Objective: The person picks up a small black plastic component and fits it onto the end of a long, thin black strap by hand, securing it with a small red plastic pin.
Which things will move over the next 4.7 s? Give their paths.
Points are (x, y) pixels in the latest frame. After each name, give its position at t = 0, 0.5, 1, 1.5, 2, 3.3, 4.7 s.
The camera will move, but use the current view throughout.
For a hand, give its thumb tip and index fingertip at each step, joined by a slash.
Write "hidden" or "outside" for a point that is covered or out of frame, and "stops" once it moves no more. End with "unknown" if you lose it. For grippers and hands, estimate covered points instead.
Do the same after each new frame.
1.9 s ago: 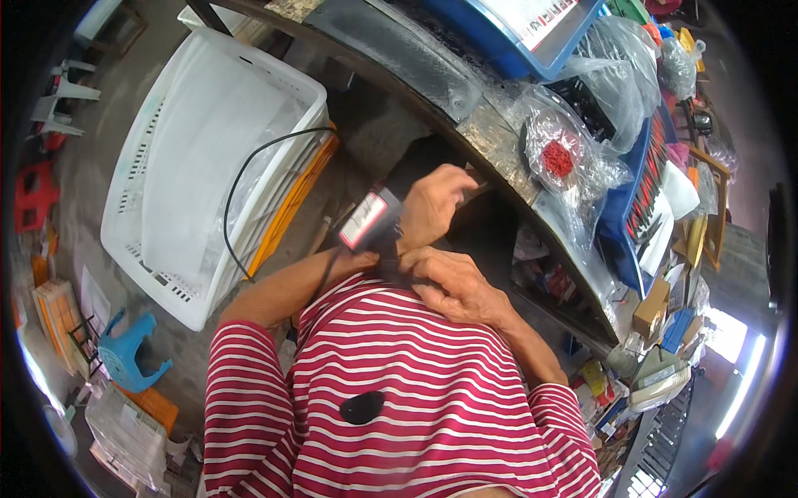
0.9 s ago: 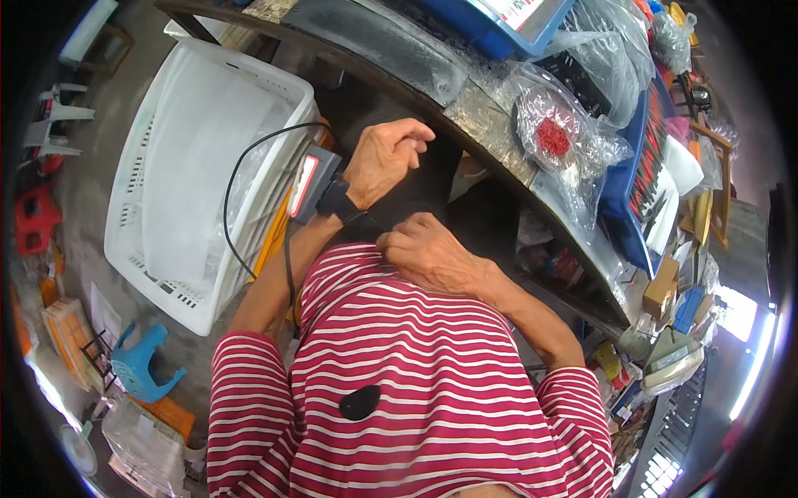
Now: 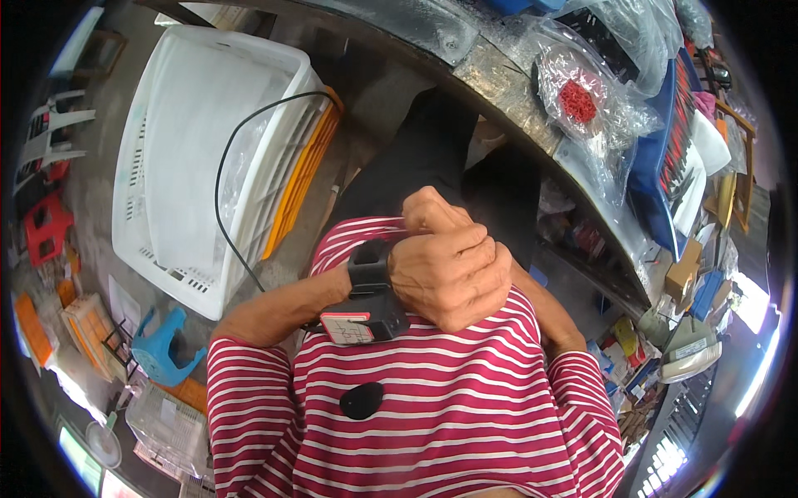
left hand: (479, 280)/(494, 266) (487, 300)/(506, 282) (488, 296)/(506, 274) (491, 295)/(505, 276) (494, 281)/(497, 266) (386, 70)/(395, 54) (471, 104)/(509, 79)
right hand: (410, 234)/(402, 227) (398, 234)/(384, 220) (411, 224)/(398, 224) (405, 239)/(402, 213) (407, 235)/(394, 232) (387, 184)/(377, 191) (381, 198)/(366, 148)

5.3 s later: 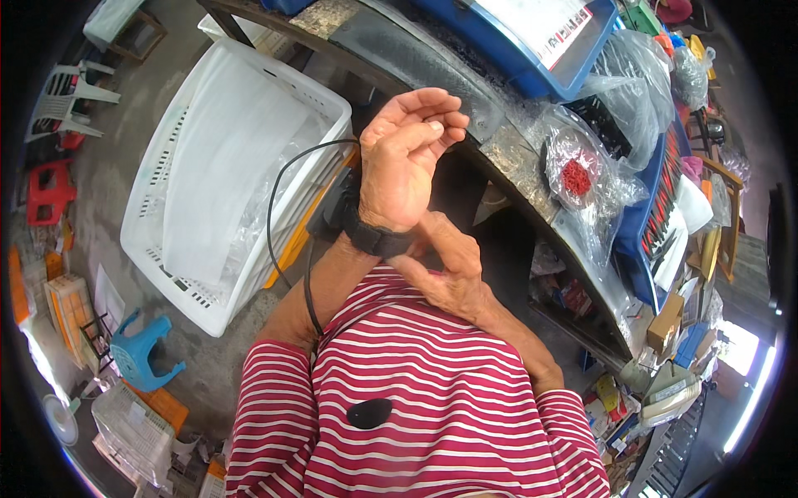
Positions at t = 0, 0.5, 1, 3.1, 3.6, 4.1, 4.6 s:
left hand: (432, 125)/(439, 92) (432, 122)/(437, 92) (473, 188)/(489, 173) unknown
right hand: (394, 258)/(406, 217) (392, 269)/(398, 243) (410, 254)/(400, 238) (457, 429)/(450, 429) (458, 410)/(450, 411) (410, 405)/(403, 406) (374, 385)/(365, 385)

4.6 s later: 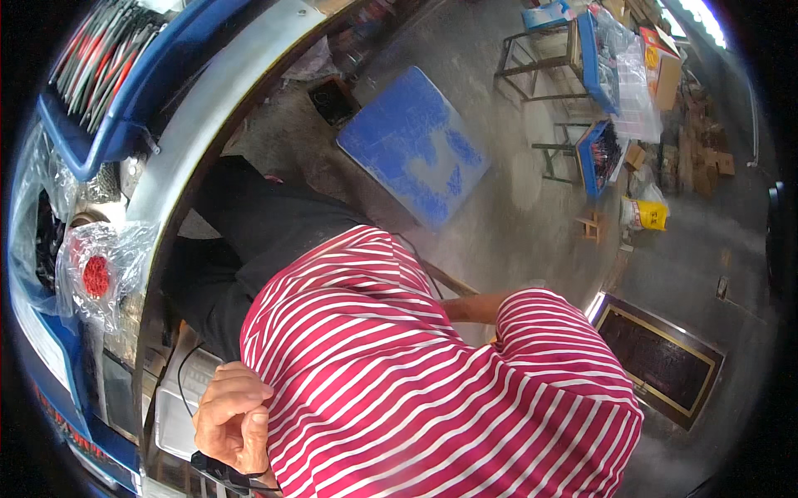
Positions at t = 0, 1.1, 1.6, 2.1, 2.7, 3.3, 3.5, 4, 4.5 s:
black wrist camera with red-edged label and strap: hidden hidden hidden hidden (458, 269) (322, 225) (278, 258) (200, 252) (192, 229)
left hand: (262, 409)/(252, 396) (258, 379)/(250, 354) (256, 361)/(250, 339) (255, 351)/(253, 333) (263, 351)/(260, 332) (267, 304)/(227, 244) (278, 301)/(255, 244) (198, 286)/(203, 215) (180, 288)/(192, 217)
right hand: (415, 300)/(415, 307) (399, 296)/(399, 304) (401, 301)/(403, 311) (422, 293)/(425, 310) (497, 179)/(502, 209) (468, 93)/(444, 124) (448, 91)/(415, 123) (415, 107)/(384, 129) (409, 112)/(396, 111)

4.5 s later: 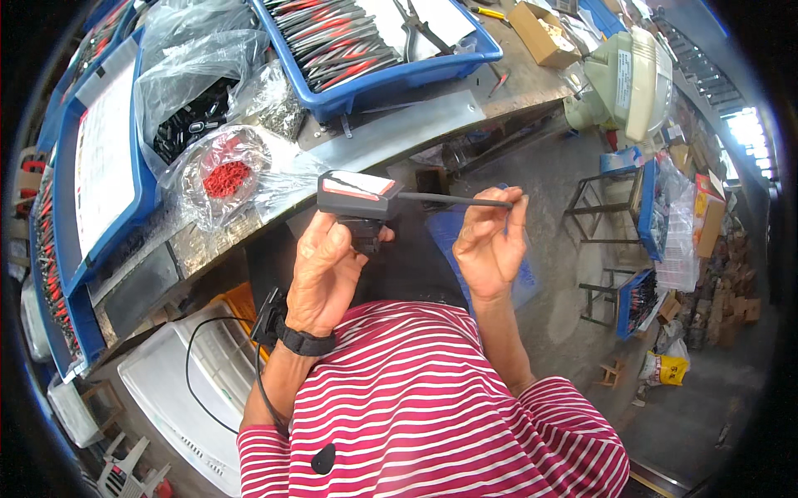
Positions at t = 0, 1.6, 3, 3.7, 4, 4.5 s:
black wrist camera with red-edged label and strap: (358, 199) (391, 229) (400, 228) (444, 239) (457, 259) (455, 264)
left hand: (339, 225)/(360, 193) (387, 267)/(372, 220) (394, 261)/(376, 219) (419, 279)/(405, 224) (423, 281)/(404, 239) (420, 289)/(419, 269)
right hand: (524, 199)/(522, 193) (384, 269)/(371, 266) (413, 261)/(412, 252) (405, 274)/(399, 277) (415, 267)/(420, 217) (457, 250)/(422, 224)

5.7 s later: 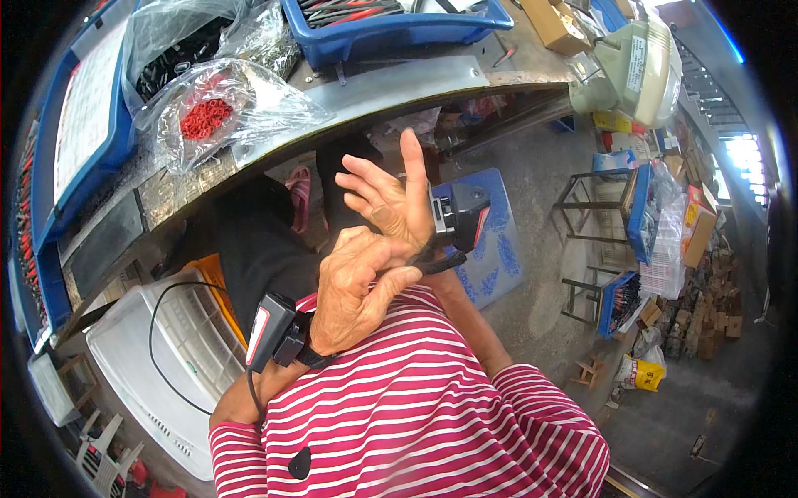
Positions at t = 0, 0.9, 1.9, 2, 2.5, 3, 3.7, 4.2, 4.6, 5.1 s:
black wrist camera with red-edged label and strap: (463, 217) (462, 212) (425, 208) (411, 207) (369, 216) (384, 221) (405, 213) stops
left hand: (414, 274)/(401, 249) (390, 247)/(382, 231) (365, 286)/(363, 273) (358, 290)/(357, 279) (366, 297)/(361, 287) (367, 293)/(363, 282) (385, 251)/(382, 232) (382, 241)/(392, 204) (388, 239)/(395, 222) (396, 251)/(398, 241)
right hand: (374, 199)/(411, 135) (381, 199)/(389, 135) (357, 223)/(338, 142) (337, 214)/(303, 164) (306, 205)/(286, 186) (317, 191)/(310, 183) (318, 219)/(320, 211) (317, 232)/(320, 223) (330, 240)/(332, 228) (311, 223)/(307, 216)

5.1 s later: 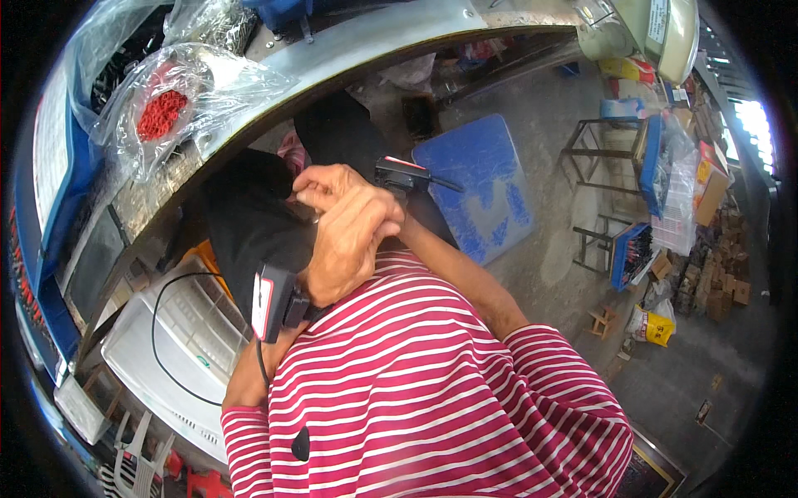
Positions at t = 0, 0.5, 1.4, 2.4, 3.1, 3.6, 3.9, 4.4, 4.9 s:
black wrist camera with red-edged label and strap: (403, 174) (407, 177) (408, 194) (421, 186) (397, 206) (371, 175) (368, 172) (366, 174) (358, 183)
left hand: (394, 221)/(395, 211) (394, 269)/(405, 247) (381, 272)/(393, 261) (392, 270)/(394, 264) (388, 261)/(384, 260) (401, 251)/(358, 234) (406, 245)/(355, 211) (397, 238)/(351, 197) (389, 241)/(357, 193)
right hand: (299, 196)/(295, 189) (311, 185)/(308, 178) (315, 178)/(297, 197) (347, 116)/(300, 132) (389, 101)/(318, 100) (507, 102)/(479, 64) (515, 102)/(505, 66) (490, 115)/(477, 72) (488, 122)/(446, 76)

